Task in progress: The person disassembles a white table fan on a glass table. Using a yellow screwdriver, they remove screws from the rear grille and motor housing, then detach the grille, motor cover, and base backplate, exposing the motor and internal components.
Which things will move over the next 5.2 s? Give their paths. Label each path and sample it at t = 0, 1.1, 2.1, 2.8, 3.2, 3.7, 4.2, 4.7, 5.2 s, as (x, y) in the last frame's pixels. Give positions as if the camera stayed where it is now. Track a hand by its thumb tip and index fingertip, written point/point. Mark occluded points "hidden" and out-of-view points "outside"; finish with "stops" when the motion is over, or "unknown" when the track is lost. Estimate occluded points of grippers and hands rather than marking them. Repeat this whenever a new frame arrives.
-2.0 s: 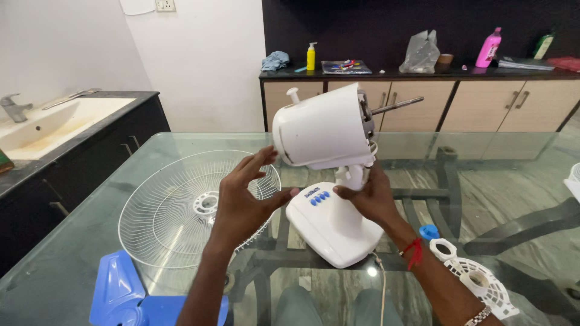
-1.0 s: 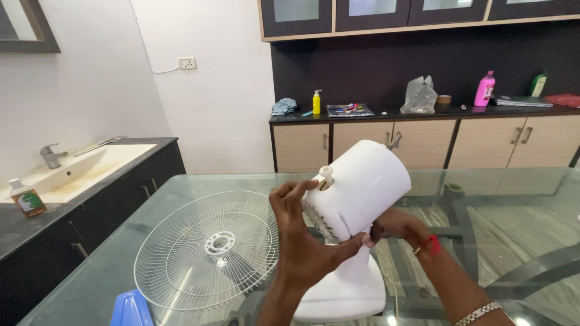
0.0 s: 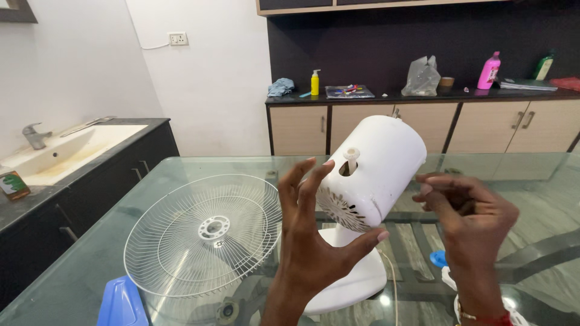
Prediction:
small white oscillation knob: (352, 158) (357, 158) (358, 160) stops
left hand: (384, 237)/(328, 163) (392, 234)/(333, 158) (398, 238)/(343, 162) (401, 238)/(343, 167) (402, 238)/(345, 163) stops
right hand: (428, 189)/(430, 182) (342, 161)/(369, 160) (353, 168)/(361, 138) (354, 173)/(366, 129) (368, 158)/(379, 119) (349, 167)/(381, 120) (347, 175)/(373, 117) (353, 172)/(389, 107) (352, 162)/(372, 119)

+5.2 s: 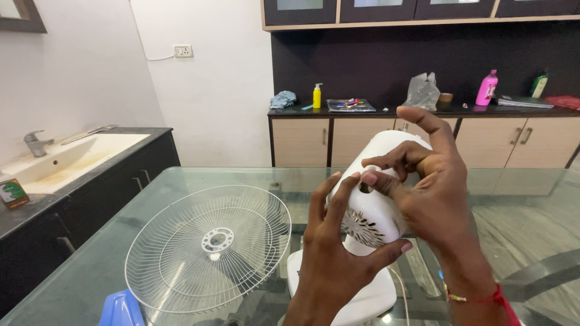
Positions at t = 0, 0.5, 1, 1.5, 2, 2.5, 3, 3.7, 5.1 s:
right hand: (361, 173)/(381, 132) (354, 178)/(402, 112) (360, 185)/(393, 118) (360, 186)/(398, 109) (368, 183)/(415, 94) (363, 183)/(411, 98) (356, 180)/(398, 118) (359, 187)/(395, 110) (375, 175)/(370, 158)

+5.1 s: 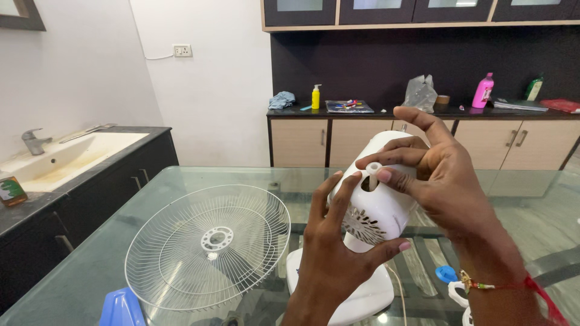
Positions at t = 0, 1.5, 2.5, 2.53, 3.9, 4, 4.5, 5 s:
right hand: (374, 175)/(370, 158) (356, 175)/(402, 125) (363, 171)/(408, 124) (361, 170)/(407, 125) (379, 190)/(363, 169) (382, 187)/(364, 173) (368, 185)/(383, 166) (392, 188)/(384, 183)

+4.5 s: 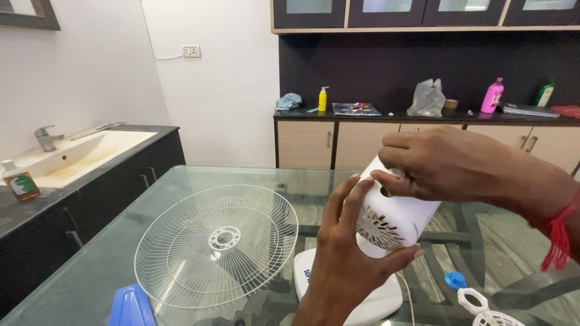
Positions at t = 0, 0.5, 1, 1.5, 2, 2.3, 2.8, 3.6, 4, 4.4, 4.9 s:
right hand: (381, 187)/(396, 168) (406, 191)/(398, 186) (397, 183)/(387, 172) (393, 190)/(383, 164) (397, 190)/(386, 165) (394, 185)/(403, 172) (390, 186)/(410, 173) (390, 196)/(381, 134) (387, 188)/(381, 114) (389, 190)/(383, 105) (392, 188)/(386, 108)

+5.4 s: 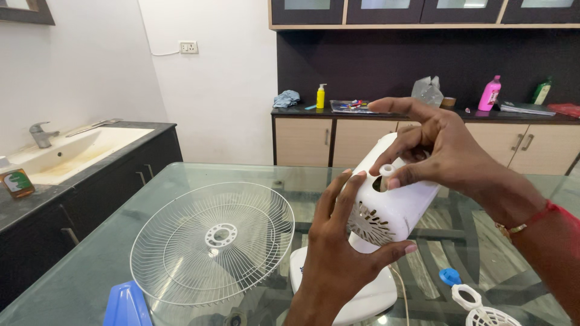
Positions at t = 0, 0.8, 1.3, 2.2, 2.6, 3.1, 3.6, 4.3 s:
white table fan body (motor housing and base): (382, 207) (381, 207) (381, 207) (387, 213) (401, 229) (408, 233) (414, 239) (400, 226)
small white oscillation knob: (386, 172) (384, 169) (385, 170) (392, 176) (413, 200) (423, 202) (433, 213) (410, 196)
left hand: (416, 253)/(361, 174) (415, 252)/(358, 172) (415, 251)/(359, 172) (415, 255)/(367, 178) (427, 274)/(386, 200) (433, 278)/(398, 205) (438, 280)/(408, 213) (425, 265)/(389, 198)
right hand: (387, 182)/(375, 110) (381, 191)/(375, 135) (386, 190)/(372, 137) (394, 190)/(391, 180) (418, 209)/(409, 190) (435, 211)/(435, 196) (441, 226)/(446, 221) (418, 211)/(427, 203)

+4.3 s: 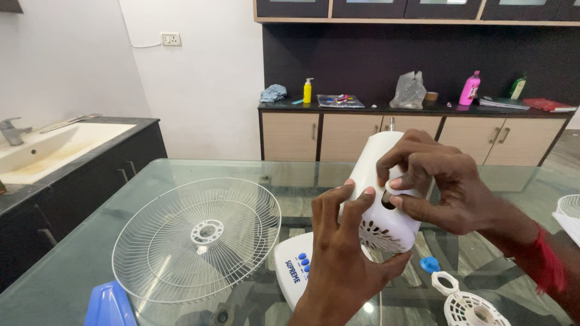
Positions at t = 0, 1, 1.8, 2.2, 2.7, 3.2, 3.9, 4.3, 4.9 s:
white table fan body (motor housing and base): (382, 220) (386, 215) (387, 215) (386, 215) (375, 210) stops
small white oscillation knob: (391, 190) (392, 185) (396, 186) (395, 186) (383, 188) (475, 167) (447, 272) (440, 308) (444, 317)
left hand: (407, 258)/(371, 192) (408, 255)/(370, 190) (412, 257)/(371, 191) (408, 254)/(370, 189) (399, 246)/(359, 183) (401, 247)/(359, 182) (393, 247)/(352, 179) stops
right hand: (399, 204)/(409, 197) (394, 187)/(409, 151) (398, 199)/(396, 135) (401, 196)/(400, 127) (387, 202)/(376, 157) (506, 183)/(502, 149) (454, 276)/(451, 265) outside/(439, 308) outside/(449, 285)

